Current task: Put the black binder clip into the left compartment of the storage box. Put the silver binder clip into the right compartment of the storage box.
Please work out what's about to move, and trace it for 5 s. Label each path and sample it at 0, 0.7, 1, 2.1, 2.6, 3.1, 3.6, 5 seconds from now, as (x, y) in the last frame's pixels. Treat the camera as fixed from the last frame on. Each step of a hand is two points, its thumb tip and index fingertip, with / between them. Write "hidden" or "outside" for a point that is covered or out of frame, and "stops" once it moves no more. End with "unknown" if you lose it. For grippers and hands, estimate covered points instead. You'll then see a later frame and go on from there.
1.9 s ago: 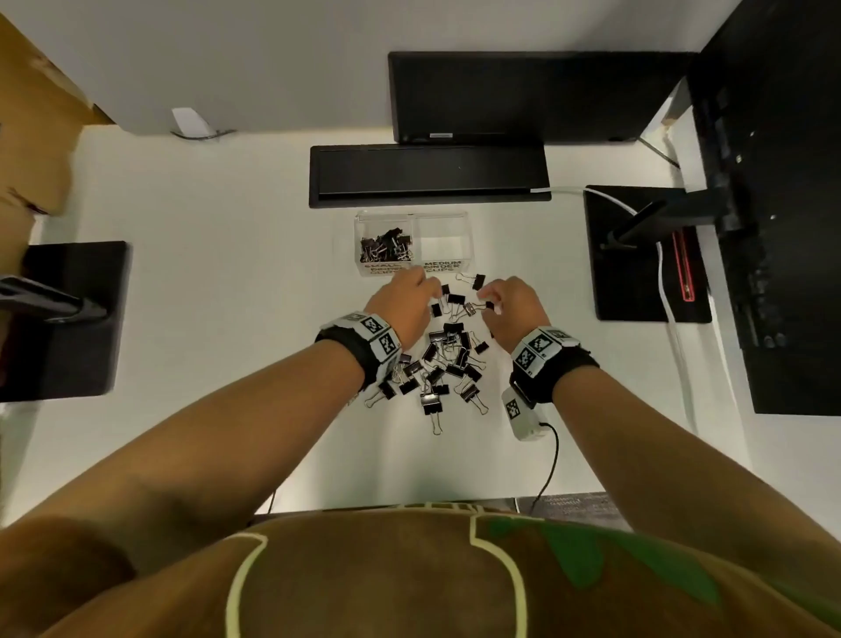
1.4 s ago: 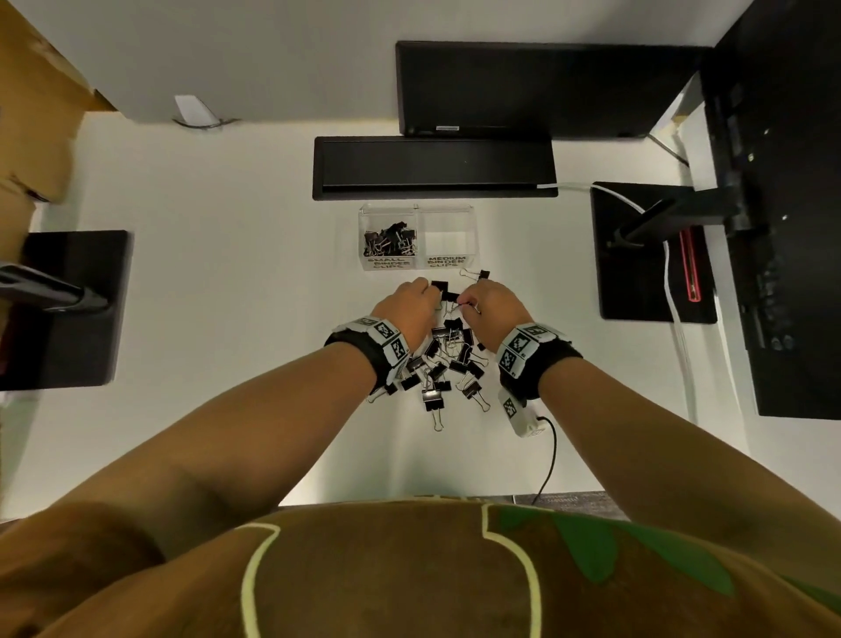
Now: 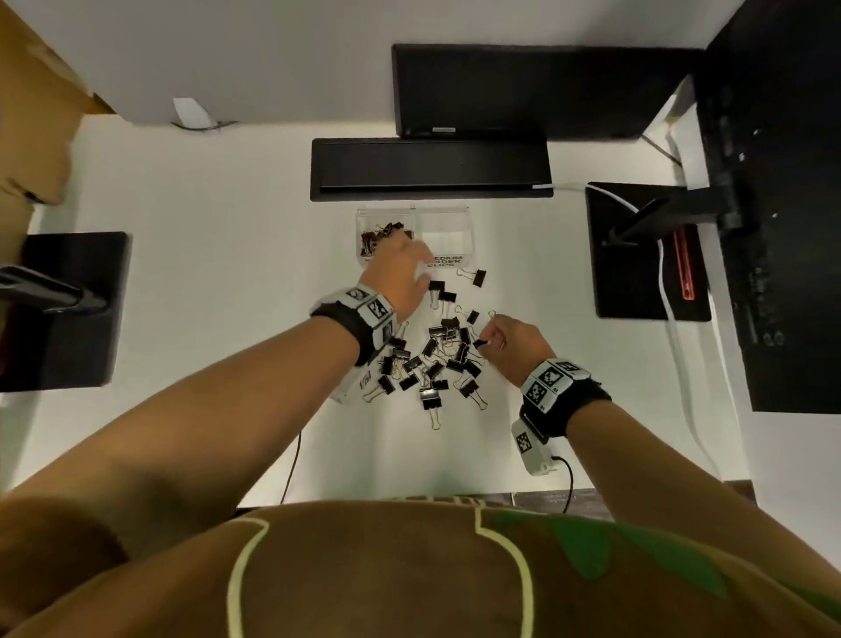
left hand: (426, 269)/(429, 259) (414, 303)/(410, 297) (430, 315)/(445, 303) (419, 315)/(429, 304) (407, 316)/(423, 298) (419, 314)/(415, 294) (405, 257)/(402, 253) (425, 357)/(435, 339)
right hand: (486, 344)/(483, 342) (478, 330)/(481, 326) (490, 332)/(480, 323) (478, 311)/(484, 306) (457, 294)/(464, 295) (461, 311)/(450, 299) (454, 317)/(456, 305) (487, 285)/(468, 286)

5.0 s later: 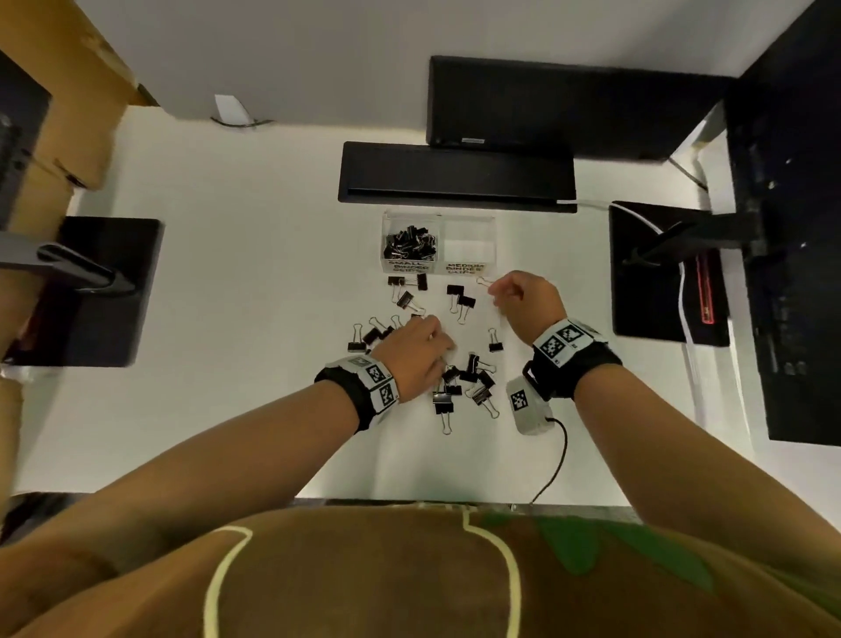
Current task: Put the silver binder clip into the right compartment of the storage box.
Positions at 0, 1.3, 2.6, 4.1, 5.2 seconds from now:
left hand: (441, 361)/(451, 344) (443, 330)/(438, 332) (371, 351)/(363, 334) (402, 352)/(403, 333) (418, 365)/(415, 340)
right hand: (508, 294)/(488, 294) (483, 379)/(496, 370) (443, 320)/(448, 322) (446, 332)/(452, 318) (484, 245)/(482, 249)

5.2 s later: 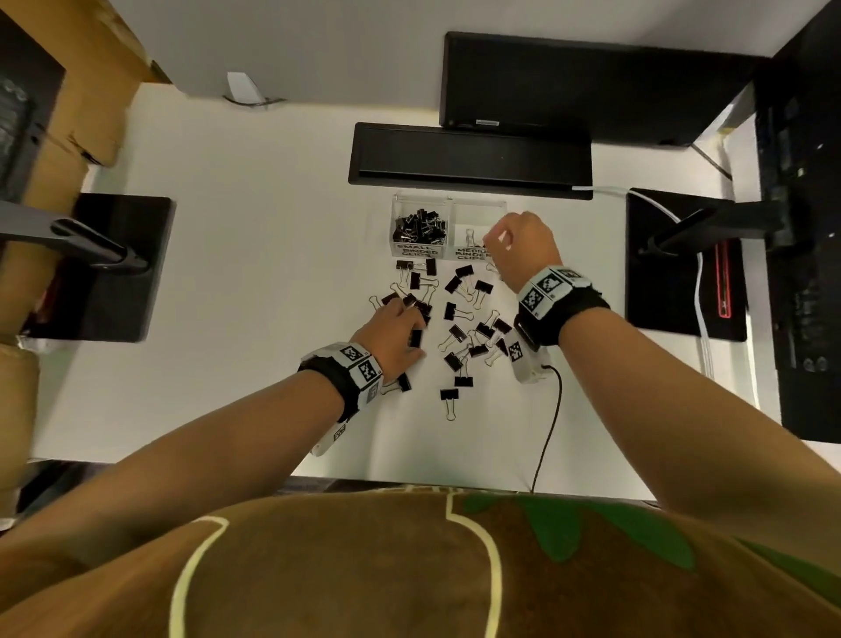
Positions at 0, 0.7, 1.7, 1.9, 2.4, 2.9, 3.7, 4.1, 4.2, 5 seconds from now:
black binder clip: (449, 393) (449, 393) (449, 393) (449, 393) (449, 393) (449, 393) (449, 393) (450, 408) (449, 407) (430, 365)
black binder clip: hidden hidden hidden hidden hidden (499, 357) (501, 359) (491, 360) (479, 362) (486, 254)
left hand: (424, 350)/(421, 325) (405, 361)/(408, 343) (411, 372)/(411, 362) (420, 339)/(422, 337) (487, 219)/(490, 213) (461, 267)/(475, 256) (444, 368)/(453, 348) (435, 399)/(465, 385) (431, 401)/(465, 386) (426, 369)/(428, 360)
right hand: (495, 230)/(493, 234) (474, 348)/(467, 339) (454, 362)/(457, 346) (458, 355)/(463, 346) (476, 340)/(472, 334) (499, 225)/(496, 217) (502, 366)/(486, 350) (485, 365)/(487, 348) (473, 369)/(472, 348) (480, 264)/(483, 252)

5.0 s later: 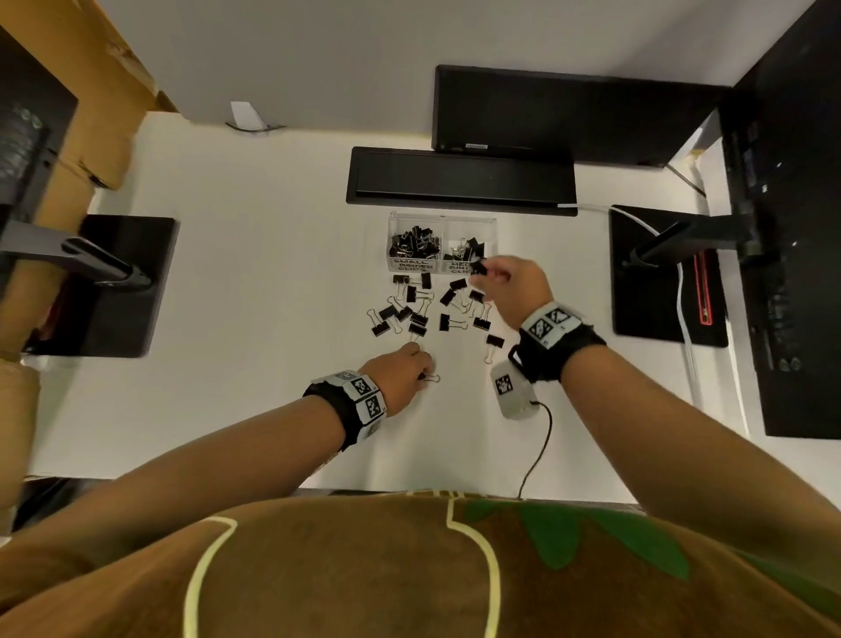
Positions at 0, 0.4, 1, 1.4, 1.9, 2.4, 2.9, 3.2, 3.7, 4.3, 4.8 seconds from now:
black binder clip: (500, 287) (500, 287) (500, 287) (500, 287) (500, 287) (500, 287) (500, 287) (500, 287) (510, 297) (486, 317) (494, 329)
black binder clip: (427, 375) (429, 341) (466, 223) hidden hidden hidden hidden hidden hidden hidden hidden
black binder clip: (494, 341) (494, 341) (494, 341) (495, 340) (482, 327) hidden hidden hidden hidden hidden hidden
left hand: (423, 379)/(426, 370) (434, 343)/(436, 341) (471, 226)/(477, 215) (452, 341)/(450, 325) (429, 351)/(432, 331) (439, 327)/(454, 311) (442, 328)/(446, 311) (455, 281)/(453, 270) (466, 235)/(475, 219) (436, 308)/(457, 292) (439, 318)/(448, 307)
right hand: (473, 277)/(475, 265) (492, 251)/(489, 250) (505, 338)/(503, 327) (489, 339)/(497, 334) (482, 329)/(473, 316) (491, 317)/(490, 311) (476, 225)/(480, 213) (511, 247)/(504, 237) (503, 298)/(505, 288) (473, 324)/(480, 311) (483, 330)/(491, 324)

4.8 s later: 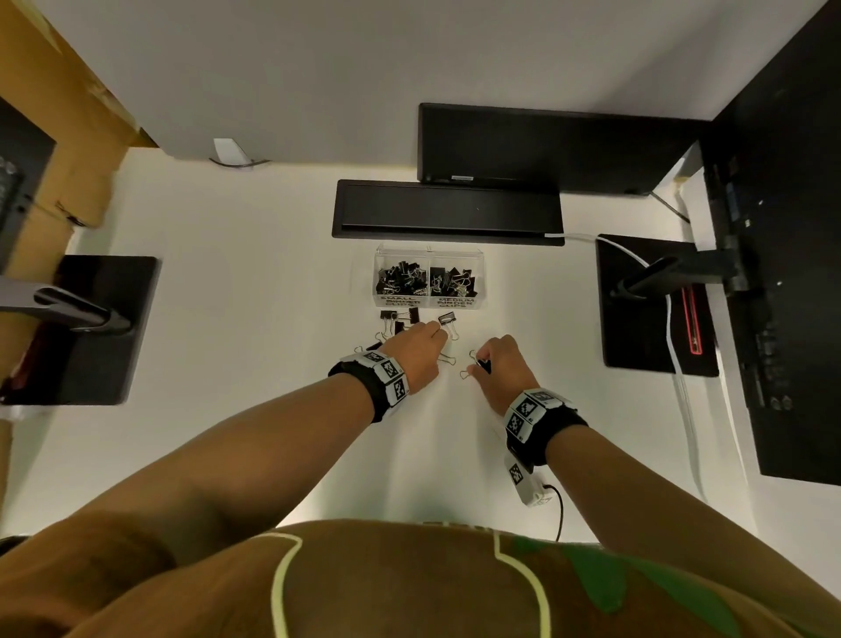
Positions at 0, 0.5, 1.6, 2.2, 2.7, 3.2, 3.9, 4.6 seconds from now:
black binder clip: (484, 364) (498, 332) hidden hidden hidden hidden hidden hidden
left hand: (428, 354)/(437, 342) (428, 349)/(447, 323) (409, 388)/(425, 361) (417, 375)/(425, 364) (423, 283)/(425, 276) (450, 291)/(460, 283) (377, 386)/(375, 373) (359, 374)/(358, 359)
right hand: (473, 365)/(481, 359) (482, 327)/(493, 326) (443, 343)/(434, 329) (462, 277)/(461, 268) (439, 364)/(432, 343) (459, 351)/(458, 350) (477, 294)/(462, 269) (404, 353)/(377, 338)

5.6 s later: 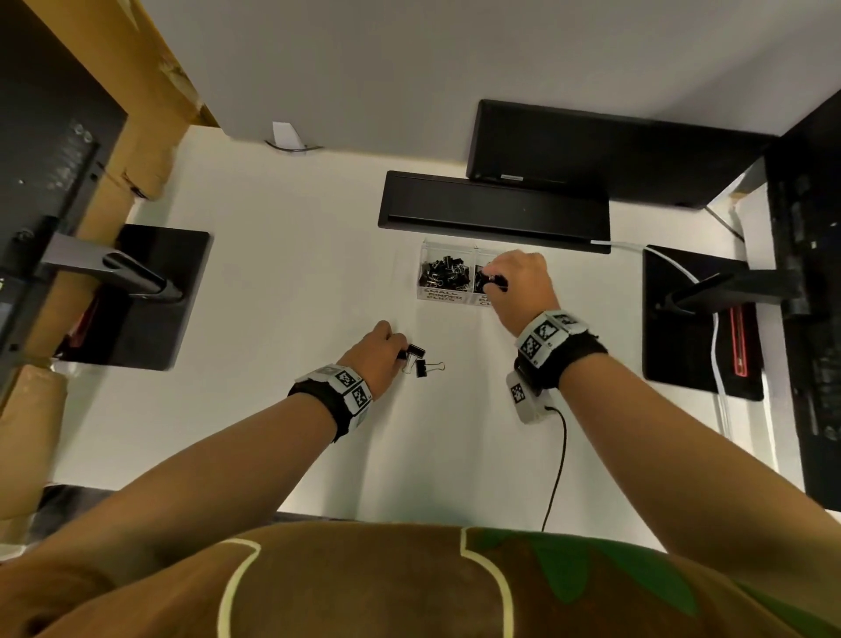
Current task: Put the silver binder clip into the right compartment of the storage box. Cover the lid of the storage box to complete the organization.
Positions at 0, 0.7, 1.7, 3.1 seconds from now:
left hand: (400, 355)/(402, 344) (434, 316)/(435, 305) (485, 282)/(493, 274) (419, 231)/(419, 221)
right hand: (492, 279)/(484, 272) (438, 376)/(443, 348) (512, 261)/(519, 254) (540, 241)/(523, 256)

